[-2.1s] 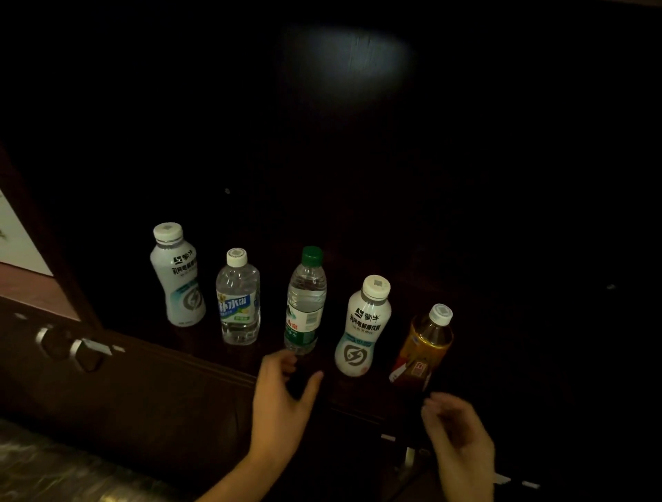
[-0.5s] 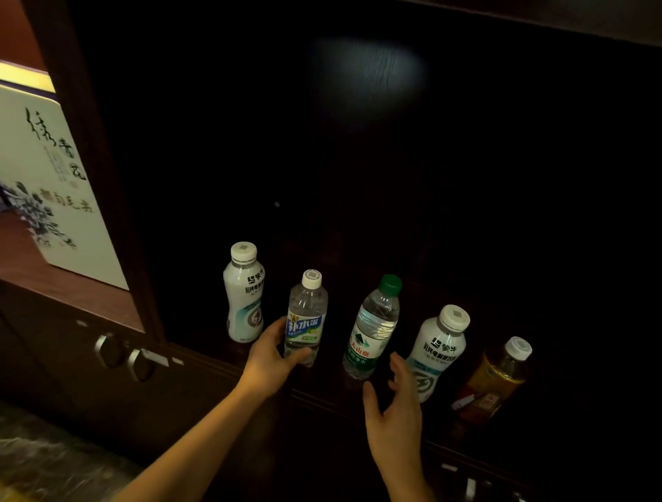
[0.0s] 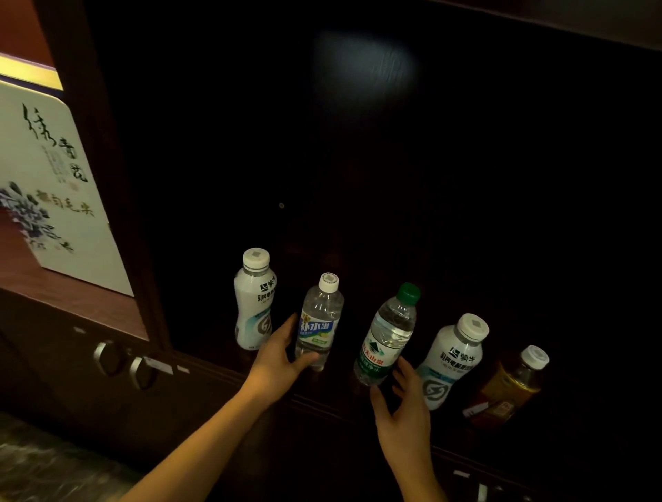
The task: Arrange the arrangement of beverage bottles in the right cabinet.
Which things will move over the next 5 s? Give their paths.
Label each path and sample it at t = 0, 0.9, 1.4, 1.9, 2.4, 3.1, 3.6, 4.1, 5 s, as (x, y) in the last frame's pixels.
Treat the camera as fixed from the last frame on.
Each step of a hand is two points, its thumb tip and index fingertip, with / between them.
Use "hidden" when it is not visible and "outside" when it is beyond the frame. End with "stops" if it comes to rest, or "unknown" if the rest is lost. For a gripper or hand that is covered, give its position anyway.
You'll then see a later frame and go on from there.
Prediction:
white drink bottle with teal band: (254, 300) (258, 299) (263, 299) (279, 304) (290, 309) (288, 307) (286, 306) stops
green-capped water bottle: (387, 335) (389, 334) (389, 334) (389, 334) (389, 334) (364, 327) stops
white drink bottle with teal band: (451, 360) (451, 360) (451, 360) (451, 360) (451, 360) (451, 360) (451, 360) (436, 356) (396, 342)
left hand: (318, 357)/(301, 316) (257, 324)/(249, 294) (249, 320)/(257, 298) (266, 324)/(272, 298) (276, 331)/(282, 307) (275, 330)/(282, 307) stops
right hand: (370, 390)/(396, 355) (315, 349)/(337, 322) (317, 352)/(337, 324) (317, 351)/(337, 324) (365, 382)/(376, 378) (345, 361)/(367, 332) (425, 410)/(432, 415) (417, 379)/(439, 360) (508, 436)/(536, 439)

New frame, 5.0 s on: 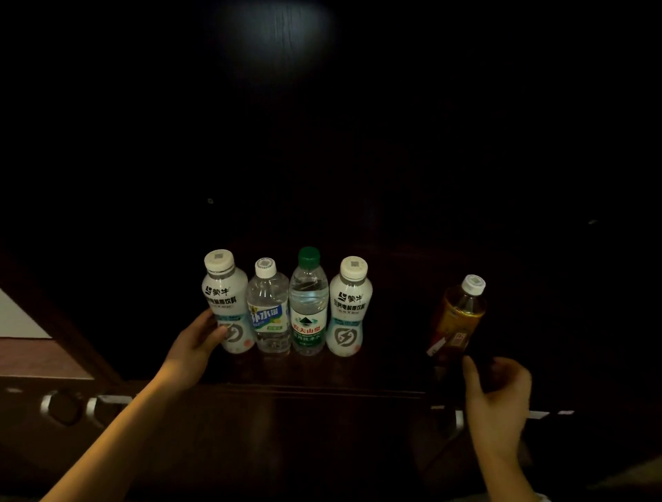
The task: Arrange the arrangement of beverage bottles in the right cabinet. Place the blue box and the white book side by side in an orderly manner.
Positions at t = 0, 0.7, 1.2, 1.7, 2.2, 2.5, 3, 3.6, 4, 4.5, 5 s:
amber tea bottle: (457, 319) (395, 315) (387, 314) (385, 313) (388, 313) (388, 313) (388, 313) hidden hidden hidden hidden
left hand: (222, 330)/(224, 306) (223, 328)/(221, 305) (224, 329)/(222, 305) (231, 343)/(218, 314) (189, 392)/(192, 377) (81, 437)/(90, 425) outside outside outside outside outside
right hand: (465, 362)/(489, 358) (382, 335)/(400, 308) (374, 334)/(395, 306) (378, 349)/(405, 317) (361, 367)/(362, 369) (255, 393)/(255, 393) outside outside outside outside outside

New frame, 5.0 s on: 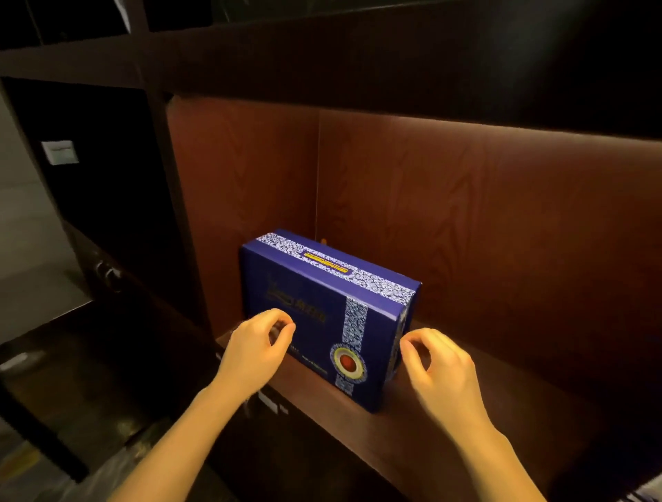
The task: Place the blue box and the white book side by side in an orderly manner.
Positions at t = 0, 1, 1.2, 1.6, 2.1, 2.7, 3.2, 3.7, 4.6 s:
blue gift box: (327, 316) (315, 305) (314, 303) (339, 319) (397, 356) (434, 383) (430, 378) (435, 380) (423, 374)
left hand: (291, 327)/(294, 330) (259, 244)/(263, 248) (258, 244)/(263, 246) (280, 258)/(282, 261) (327, 285)/(325, 282) (360, 306)/(357, 306) (371, 308)/(368, 308) (374, 308)/(372, 309) (372, 308)/(356, 303)
right hand: (402, 347)/(402, 342) (384, 303)/(392, 296) (386, 304)/(390, 293) (434, 328)/(430, 314) (531, 385)/(521, 363) (611, 481)/(655, 445) outside outside outside

